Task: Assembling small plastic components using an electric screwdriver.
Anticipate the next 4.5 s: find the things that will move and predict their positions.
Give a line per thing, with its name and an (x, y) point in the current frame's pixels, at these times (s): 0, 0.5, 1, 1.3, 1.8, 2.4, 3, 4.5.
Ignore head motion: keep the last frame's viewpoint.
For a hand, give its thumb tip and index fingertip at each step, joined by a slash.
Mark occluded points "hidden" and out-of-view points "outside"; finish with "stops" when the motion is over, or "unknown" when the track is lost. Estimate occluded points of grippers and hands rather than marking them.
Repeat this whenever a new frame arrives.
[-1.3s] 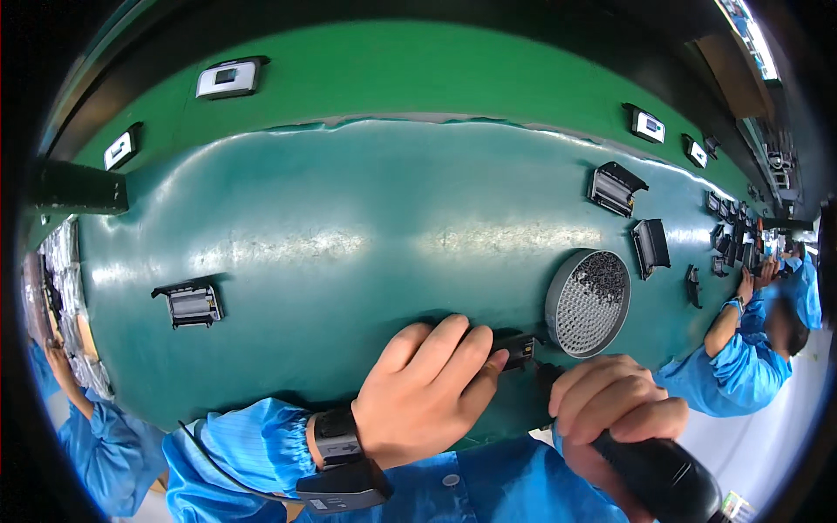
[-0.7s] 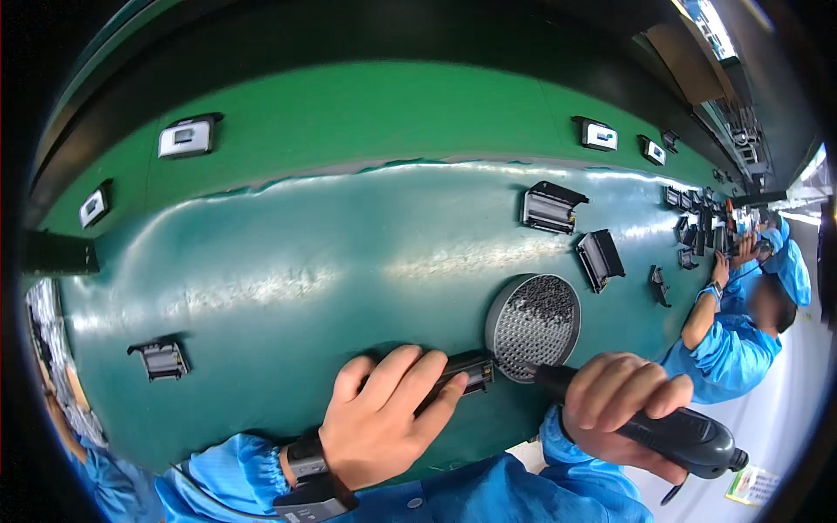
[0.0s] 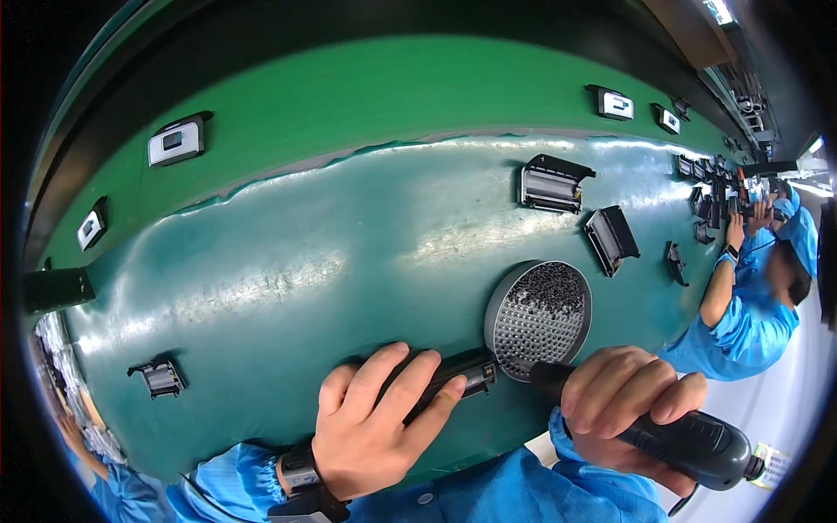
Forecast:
black electric screwdriver: (650, 422) (625, 461) (601, 453) (599, 450) (604, 466) (644, 417) (543, 500) (650, 425)
left hand: (425, 410)/(450, 390) (431, 408)/(454, 387) (433, 410)/(452, 387) (433, 412)/(454, 388) (432, 405)/(454, 384) (427, 416)/(429, 371) (425, 417)/(439, 375) (420, 419)/(428, 374)
right hand: (677, 477)/(667, 409) outside/(667, 465) outside/(626, 462) outside/(623, 461) (581, 499)/(606, 453) (670, 497)/(675, 397) outside (672, 504)/(688, 408)

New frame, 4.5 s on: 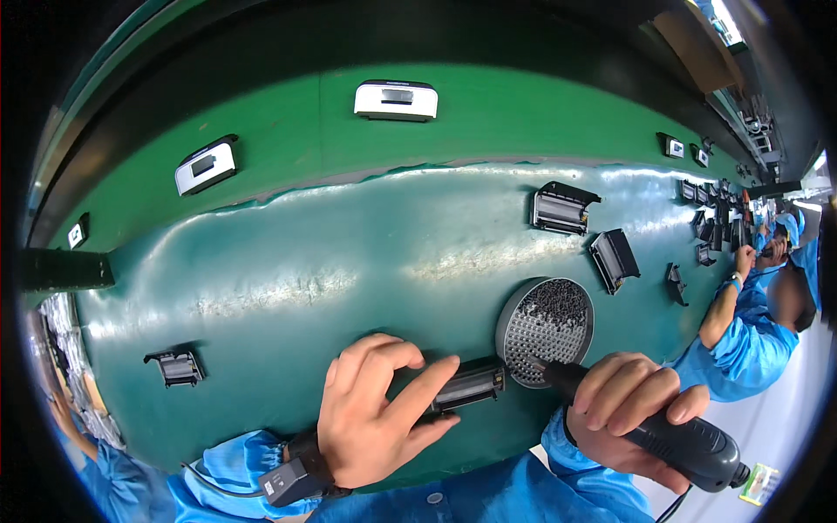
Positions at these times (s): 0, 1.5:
black electric screwdriver: (646, 425) (593, 477)
left hand: (433, 419)/(445, 376) (447, 417)/(456, 405)
right hand: (666, 499)/(680, 410) outside/(644, 472)

